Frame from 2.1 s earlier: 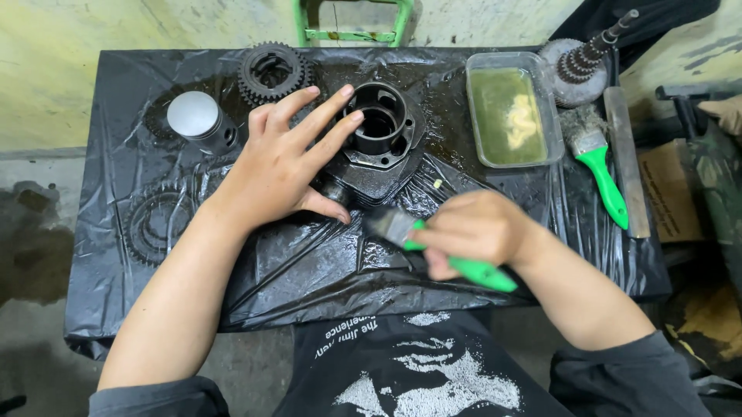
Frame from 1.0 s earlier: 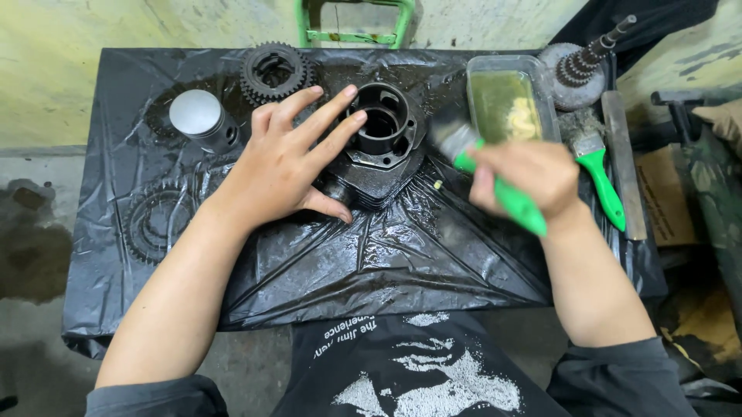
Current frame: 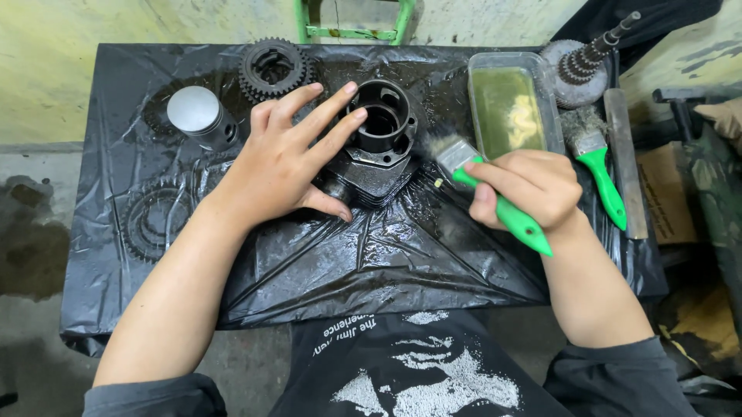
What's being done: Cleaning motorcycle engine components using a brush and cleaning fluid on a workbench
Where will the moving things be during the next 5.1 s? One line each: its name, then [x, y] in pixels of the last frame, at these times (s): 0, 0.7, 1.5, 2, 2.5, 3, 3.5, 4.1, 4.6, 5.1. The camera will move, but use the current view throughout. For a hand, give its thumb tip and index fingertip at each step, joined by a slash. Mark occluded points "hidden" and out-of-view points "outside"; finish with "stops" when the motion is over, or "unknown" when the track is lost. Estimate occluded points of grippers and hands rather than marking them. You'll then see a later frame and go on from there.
green-handled paintbrush: [487, 191] [456, 209] [439, 225] [447, 243] [442, 233] [453, 211] [458, 196] [451, 212] [472, 181] [477, 170]
right hand: [479, 179]/[470, 168] [454, 213]/[440, 199] [431, 244]/[428, 214] [442, 254]/[428, 232] [433, 252]/[426, 223] [449, 217]/[439, 201] [451, 198]/[443, 185] [439, 223]/[437, 203] [473, 175]/[460, 167] [475, 161]/[463, 151]

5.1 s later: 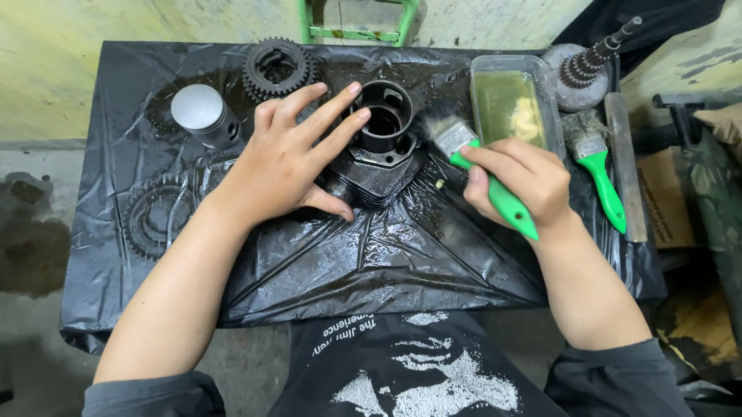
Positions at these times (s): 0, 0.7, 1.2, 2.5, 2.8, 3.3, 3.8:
green-handled paintbrush: [479, 171] [457, 203] [479, 172] [471, 222] [487, 184] [473, 217] [443, 255]
right hand: [477, 163]/[465, 152] [441, 220]/[438, 189] [477, 166]/[462, 150] [468, 222]/[447, 210] [487, 174]/[472, 165] [472, 209]/[455, 202] [436, 263]/[423, 237]

